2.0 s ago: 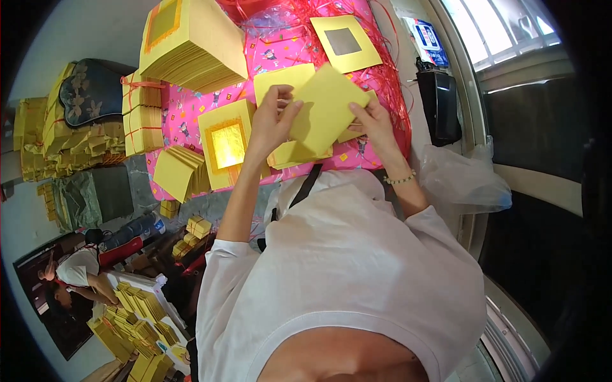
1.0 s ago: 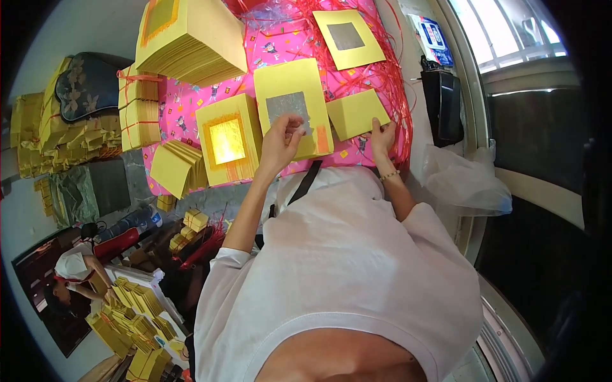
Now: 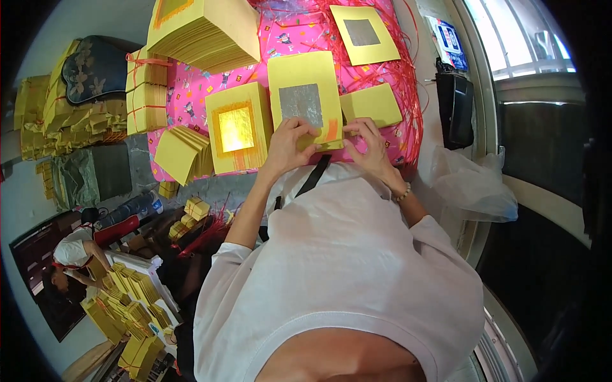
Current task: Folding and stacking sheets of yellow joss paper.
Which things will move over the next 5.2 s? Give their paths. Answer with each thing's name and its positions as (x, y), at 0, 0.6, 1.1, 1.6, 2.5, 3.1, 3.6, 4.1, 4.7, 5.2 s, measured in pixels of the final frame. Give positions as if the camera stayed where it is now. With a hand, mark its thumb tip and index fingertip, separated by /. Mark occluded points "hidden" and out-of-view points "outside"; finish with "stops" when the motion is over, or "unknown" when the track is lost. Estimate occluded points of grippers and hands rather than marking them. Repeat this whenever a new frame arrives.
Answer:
yellow joss paper with silver foil: (304, 100) (304, 100) (304, 101) (304, 101) (304, 102) (305, 101) (304, 100) (315, 99) (319, 107) (323, 104)
left hand: (315, 147)/(313, 135) (311, 141)/(308, 133) (309, 135)/(304, 134) (308, 135)/(307, 133) (310, 136)/(309, 134) (310, 134)/(308, 132) (323, 142)/(315, 122) (290, 126)/(287, 114) (308, 117)/(290, 95) (315, 111)/(303, 89)
right hand: (347, 141)/(347, 130) (326, 138)/(330, 129) (323, 139)/(326, 129) unknown

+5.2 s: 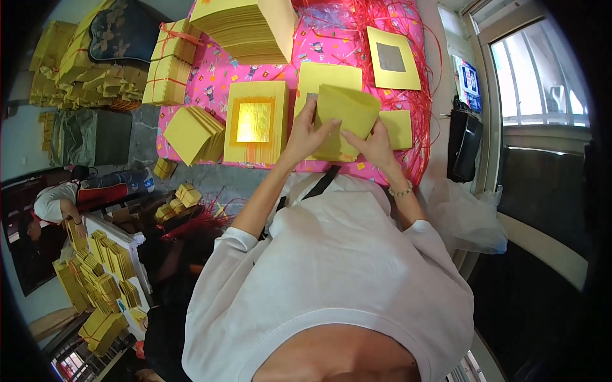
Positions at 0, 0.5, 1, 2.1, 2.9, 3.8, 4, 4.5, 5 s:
yellow joss paper with silver foil: (344, 117) (348, 116) (351, 117) (346, 124) (337, 126) (343, 131) (344, 135) (344, 134) (390, 127)
left hand: (338, 120)/(331, 98) (338, 98)/(342, 91) (341, 101)/(343, 95) (335, 107)/(335, 90) (324, 112)/(324, 95) (330, 114)/(332, 100) (333, 118)/(336, 104) (335, 117)/(339, 105) (330, 103)/(331, 96)
right hand: (344, 135)/(351, 110) (355, 118)/(356, 102) (356, 120)/(359, 102) (362, 104)/(356, 100) (354, 130)/(350, 132) (370, 127)/(364, 128) (372, 127)/(367, 127) (367, 141)/(361, 139) (401, 143)/(396, 139)

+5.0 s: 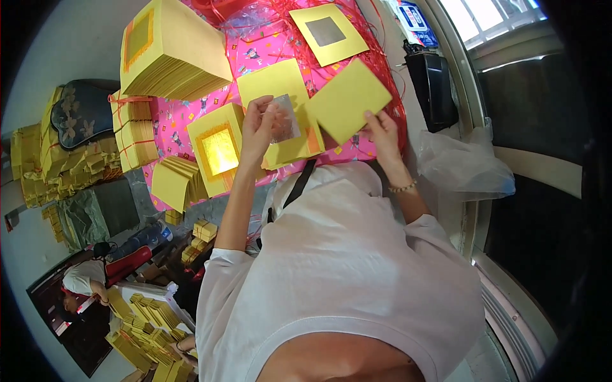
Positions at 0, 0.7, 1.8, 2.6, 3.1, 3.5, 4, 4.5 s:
left hand: (275, 107)/(275, 99) (282, 131)/(282, 123) (287, 136)/(285, 127) (294, 158)/(288, 141) (294, 156)/(289, 139) (294, 154)/(289, 137) stops
right hand: (366, 113)/(361, 110) (355, 115)/(354, 115) (356, 116)/(366, 117) (328, 149)/(321, 135) (325, 148)/(321, 130) (326, 146)/(321, 128) (326, 145)/(324, 139) (321, 133)/(321, 129)

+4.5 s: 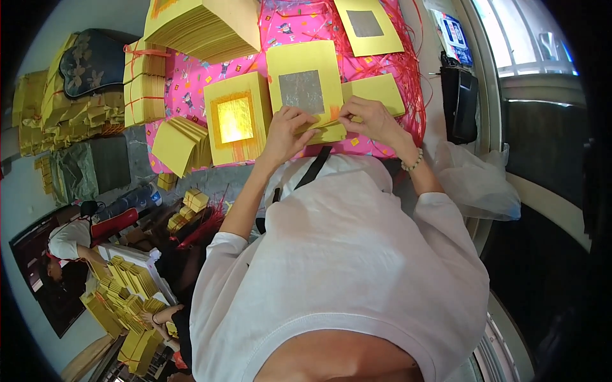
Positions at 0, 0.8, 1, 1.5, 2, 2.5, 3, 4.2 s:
yellow joss paper with silver foil: (305, 87) (305, 88) (305, 87) (305, 87) (305, 86) (305, 87) (303, 81) (308, 99)
left hand: (314, 133)/(312, 120) (313, 128)/(312, 123) (313, 127)/(312, 122) (322, 131)/(319, 114) (320, 125)/(318, 113) (322, 132)/(318, 113) (304, 117)/(304, 104) (270, 119)/(259, 111)
right hand: (345, 121)/(346, 116) (341, 118)/(342, 116) (341, 117)/(342, 114) (337, 114)/(339, 109) (345, 133)/(348, 110) (345, 129)/(348, 121) (335, 100)/(336, 90) (375, 72)/(350, 71)

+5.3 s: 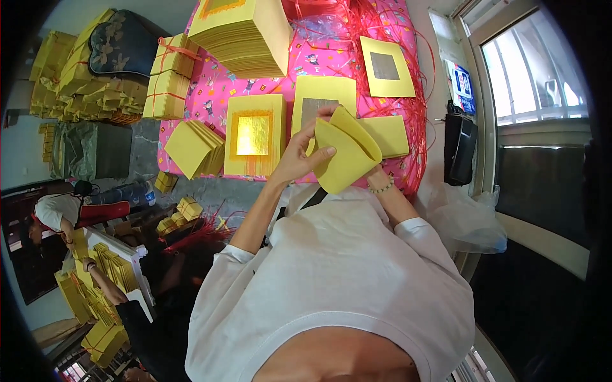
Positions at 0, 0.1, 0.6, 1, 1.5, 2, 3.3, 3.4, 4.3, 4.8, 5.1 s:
yellow joss paper with silver foil: (346, 150) (347, 151) (332, 134) (326, 130) (333, 130) (335, 130) (336, 135) (335, 135) (340, 138) (334, 142) (333, 144)
left hand: (335, 148)/(334, 126) (336, 150)/(338, 130) (320, 134)/(308, 119) (318, 123)/(315, 108) (326, 111)/(330, 109) (330, 114)/(333, 108) (327, 101)/(329, 95) (328, 101)/(329, 95) (334, 123)/(322, 96) (329, 126)/(323, 106) (327, 128)/(322, 109)
right hand: (340, 121)/(324, 113) (338, 118)/(326, 111) (334, 146)/(340, 123) (332, 134)/(336, 113) (343, 120)/(337, 115) (345, 121)/(340, 116) (345, 126)/(339, 121) (345, 125)/(338, 121) (347, 133)/(346, 117) (357, 119)/(348, 117) (364, 113)/(355, 116)

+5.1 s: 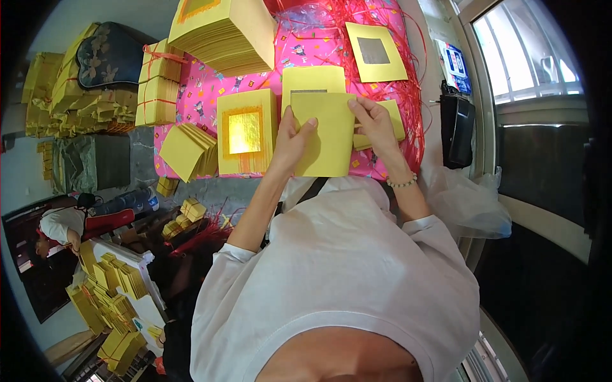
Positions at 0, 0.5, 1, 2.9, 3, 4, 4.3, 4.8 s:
yellow joss paper with silver foil: (323, 135) (320, 125) (317, 113) (380, 125) (380, 124) stops
yellow joss paper with silver foil: (313, 80) (313, 80) (313, 80) (313, 80) (313, 80) (313, 80) (313, 80) (315, 101)
left hand: (316, 119)/(310, 100) (312, 110)/(307, 93) (309, 99)/(301, 85) (367, 118)/(373, 105) (365, 120)/(370, 105) (321, 153)/(325, 128) (321, 153)/(326, 128) (313, 129)/(309, 112)
right hand: (353, 101)/(345, 104) (339, 131)/(334, 135) (340, 137)/(336, 141) (389, 132)/(409, 129) (390, 132)/(410, 128) (350, 154)/(344, 133) (348, 151)/(338, 133) (350, 140)/(354, 117)

